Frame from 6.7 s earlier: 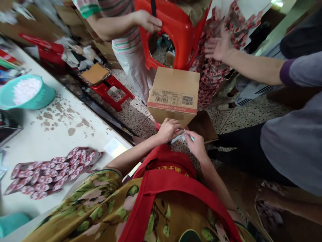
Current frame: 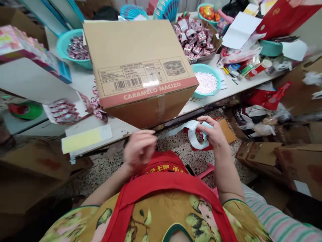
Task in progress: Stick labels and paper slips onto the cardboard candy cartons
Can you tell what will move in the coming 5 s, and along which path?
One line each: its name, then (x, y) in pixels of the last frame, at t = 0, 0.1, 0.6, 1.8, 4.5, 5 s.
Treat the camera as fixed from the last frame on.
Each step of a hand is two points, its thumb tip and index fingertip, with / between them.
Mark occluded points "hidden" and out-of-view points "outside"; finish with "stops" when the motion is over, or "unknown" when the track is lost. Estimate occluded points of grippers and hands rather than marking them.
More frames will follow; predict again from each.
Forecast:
light blue label strip: (196, 134) (199, 138) (207, 155) (173, 143) hidden hidden
left hand: (156, 138)/(155, 135) (186, 140)/(186, 134) (202, 141)/(199, 142) (162, 135)/(162, 137) unknown
right hand: (198, 126)/(198, 121) (198, 132)/(198, 126) (203, 147)/(198, 145) (172, 140)/(171, 134) unknown

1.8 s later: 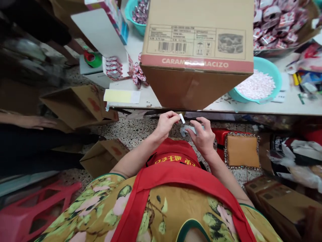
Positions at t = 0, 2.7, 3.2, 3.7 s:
light blue label strip: (187, 130) hidden hidden (215, 122)
small white sticker label: (182, 118) hidden hidden (159, 56)

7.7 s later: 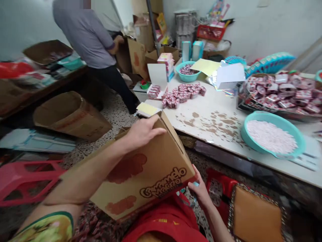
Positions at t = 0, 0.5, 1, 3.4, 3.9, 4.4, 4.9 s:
Caramelo Macizo cardboard carton: (146, 171) (192, 114) (203, 110) (203, 112) stops
light blue label strip: (185, 195) (207, 186) (230, 170) hidden hidden hidden hidden
yellow backing sheet: (148, 109) (148, 109) (148, 109) (148, 109) (150, 107) (132, 101) (136, 104)
right hand: (189, 184)/(193, 166) (230, 155)/(232, 152) (256, 149)/(255, 147) unknown

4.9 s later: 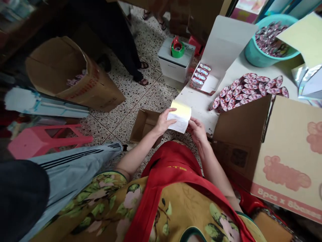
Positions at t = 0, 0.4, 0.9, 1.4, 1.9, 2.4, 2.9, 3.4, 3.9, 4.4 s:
yellow backing sheet: (180, 113) (187, 112) (188, 102) (190, 94) (195, 98) (195, 98) (195, 98) (195, 98) hidden hidden
white printed paper slip: (178, 123) (184, 123) (178, 113) (169, 100) (183, 106) (224, 125) outside outside outside outside
left hand: (179, 121)/(176, 111) (189, 122)/(190, 120) unknown
right hand: (188, 119)/(188, 118) (191, 118)/(195, 113) unknown

